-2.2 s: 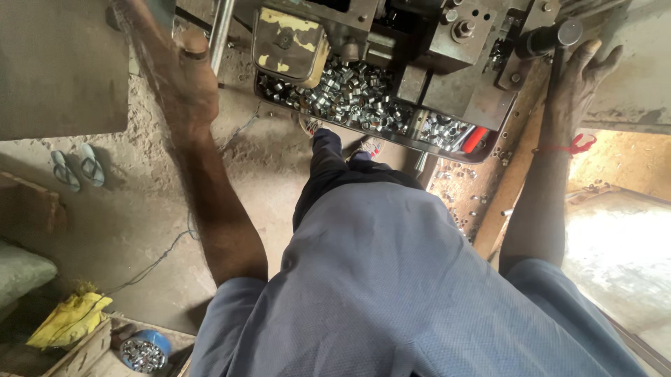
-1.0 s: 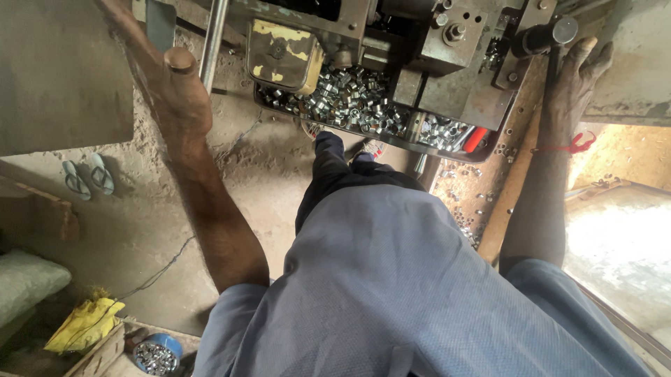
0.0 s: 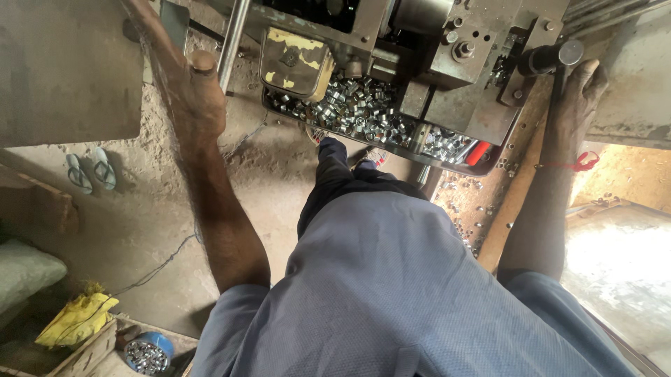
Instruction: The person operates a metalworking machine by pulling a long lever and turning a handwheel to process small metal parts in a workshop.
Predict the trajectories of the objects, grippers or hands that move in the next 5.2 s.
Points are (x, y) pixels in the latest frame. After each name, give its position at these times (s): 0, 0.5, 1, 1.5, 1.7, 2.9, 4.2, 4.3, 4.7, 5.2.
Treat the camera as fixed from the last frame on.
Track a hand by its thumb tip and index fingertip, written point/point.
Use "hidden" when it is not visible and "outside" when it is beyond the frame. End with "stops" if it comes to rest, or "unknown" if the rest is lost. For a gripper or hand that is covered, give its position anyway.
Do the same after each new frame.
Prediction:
long shiny steel lever: (233, 44) (233, 44) (237, 31) (239, 32) (239, 30) (237, 41) (232, 68) (232, 70) (228, 67) (239, 55)
dark gray lever with round hub: (557, 96) (557, 97) (557, 96) (554, 99) (554, 99) (556, 98) (546, 99) (543, 99) (544, 93) (556, 100)
left hand: (194, 76)/(131, 18) (200, 77)/(139, 15) (280, 57)/outside (271, 62)/(243, 22) (271, 63)/(245, 25) (266, 62)/(249, 38) (266, 65)/(240, 47) (266, 64)/(242, 49) (262, 65)/(231, 44) (268, 66)/(251, 47)
right hand: (593, 62)/(599, 62) (593, 66)/(583, 65) (597, 67)/(580, 73) (599, 68)/(562, 80) (600, 70)/(562, 79) (604, 71)/(603, 60) (598, 81)/(571, 81) (604, 73)/(560, 109) (601, 69)/(551, 100) (605, 73)/(554, 86)

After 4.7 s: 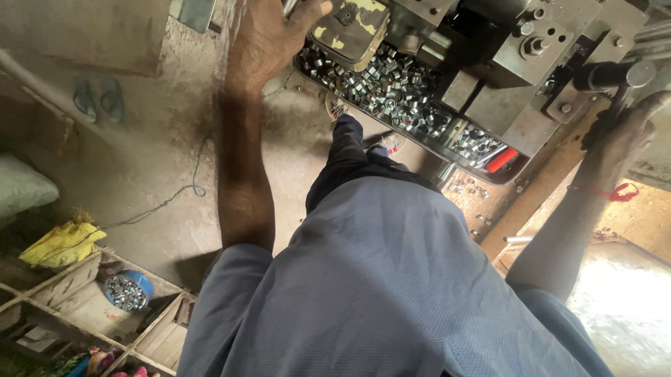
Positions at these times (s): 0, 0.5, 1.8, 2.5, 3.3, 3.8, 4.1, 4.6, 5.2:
long shiny steel lever: (289, 6) outside outside outside outside outside outside outside outside
dark gray lever with round hub: (611, 113) (626, 123) outside outside stops
metal handwheel with crank: (436, 153) (436, 153) (436, 153) (436, 153) (436, 153) (436, 153) (470, 157) (632, 114) (632, 114)
left hand: (328, 13)/outside (337, 14)/outside (339, 4)/outside (343, 40)/outside (298, 23)/outside (299, 13)/outside (299, 22)/outside (334, 37)/(320, 7) (316, 52)/(297, 50)
right hand: (670, 103)/(603, 125) outside/(610, 111) outside/(621, 118) (547, 176)/(578, 173) (379, 244)/(381, 250) (402, 226)/(405, 227) (463, 171)/(464, 162) (562, 371)/(553, 350) (575, 337)/(526, 323)

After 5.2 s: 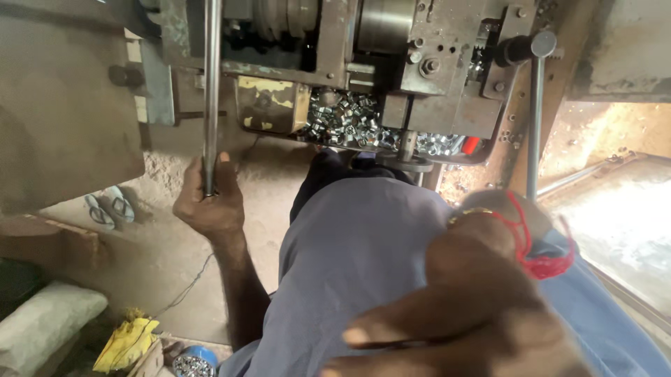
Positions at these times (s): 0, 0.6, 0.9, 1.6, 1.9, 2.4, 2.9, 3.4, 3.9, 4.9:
long shiny steel lever: (212, 89) (201, 84) (185, 63) (189, 15) outside outside (185, 11) (213, 1) (156, 1) outside
metal handwheel with crank: (405, 163) (405, 163) (406, 151) (406, 99) (396, 116) (387, 102) (402, 107) (409, 126) (403, 132) (405, 81)
left hand: (224, 154)/(213, 155) (161, 189)/(175, 172) (121, 185)/(146, 171) (123, 127)/(117, 117) (126, 112)/(113, 96) (135, 120)/(125, 112) (78, 131)/(121, 104) (197, 126)/(188, 113) (57, 111)/(73, 105) (94, 109)/(18, 93)
right hand: (391, 349)/(372, 344) (454, 198)/(445, 212) (430, 191)/(423, 190) (380, 170)/(382, 158) (393, 172)/(395, 169) (385, 171)/(386, 173) (376, 171)/(374, 164) (392, 188)/(389, 183) (394, 195)/(391, 191) (370, 161)/(372, 164)

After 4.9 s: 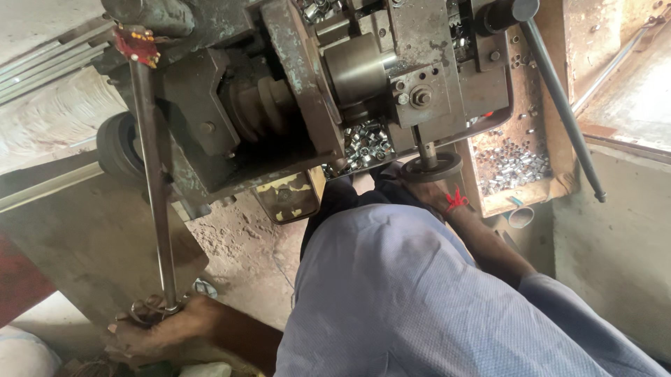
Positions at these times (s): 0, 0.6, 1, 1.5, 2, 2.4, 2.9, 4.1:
long shiny steel lever: (155, 178) (154, 186) (158, 186) (162, 190) (162, 191) (162, 193) (161, 193) (156, 186)
left hand: (176, 300)/(122, 326) (126, 326)/(109, 319) (165, 287)/(138, 321) (135, 341)/(120, 323) (131, 341)/(116, 323) (132, 332)/(116, 329) (131, 331)/(115, 332) (128, 326)/(130, 313)
right hand: (400, 178)/(402, 177) (404, 173)/(399, 172) (421, 172)/(420, 170) (431, 169)/(427, 162) (460, 161)/(435, 172) (480, 157)/(449, 179) (483, 150)/(456, 180) (440, 170)/(438, 172)

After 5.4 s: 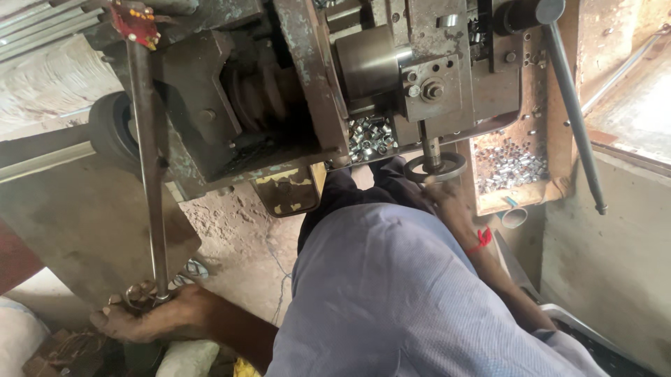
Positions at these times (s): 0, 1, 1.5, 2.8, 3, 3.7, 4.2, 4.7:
left hand: (112, 317)/(90, 303) (111, 315)/(92, 300) (131, 312)/(116, 297) (139, 299)/(109, 319) (152, 296)/(113, 308) (117, 318)/(112, 301) (156, 302)/(129, 302) (108, 325)/(97, 303)
right hand: (431, 179)/(427, 177) (427, 177)/(426, 173) (412, 186)/(406, 183) (489, 151)/(464, 179) (492, 155)/(466, 181) (437, 166)/(435, 160) (437, 170)/(438, 159) (432, 173)/(429, 162)

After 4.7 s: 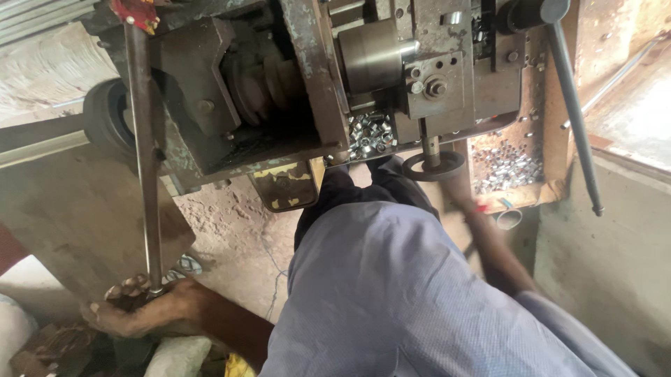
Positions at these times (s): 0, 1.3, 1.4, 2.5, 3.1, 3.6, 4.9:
left hand: (98, 316)/(87, 293) (116, 313)/(96, 291) (135, 284)/(112, 293) (93, 321)/(106, 292) (98, 314)/(112, 289) (99, 305)/(114, 291) (148, 274)/(95, 310)
right hand: (430, 172)/(428, 161) (421, 178)/(419, 180) (407, 172)/(409, 168) (426, 171)/(427, 164) (487, 154)/(455, 177) (472, 159)/(446, 177) (445, 169)/(437, 157)

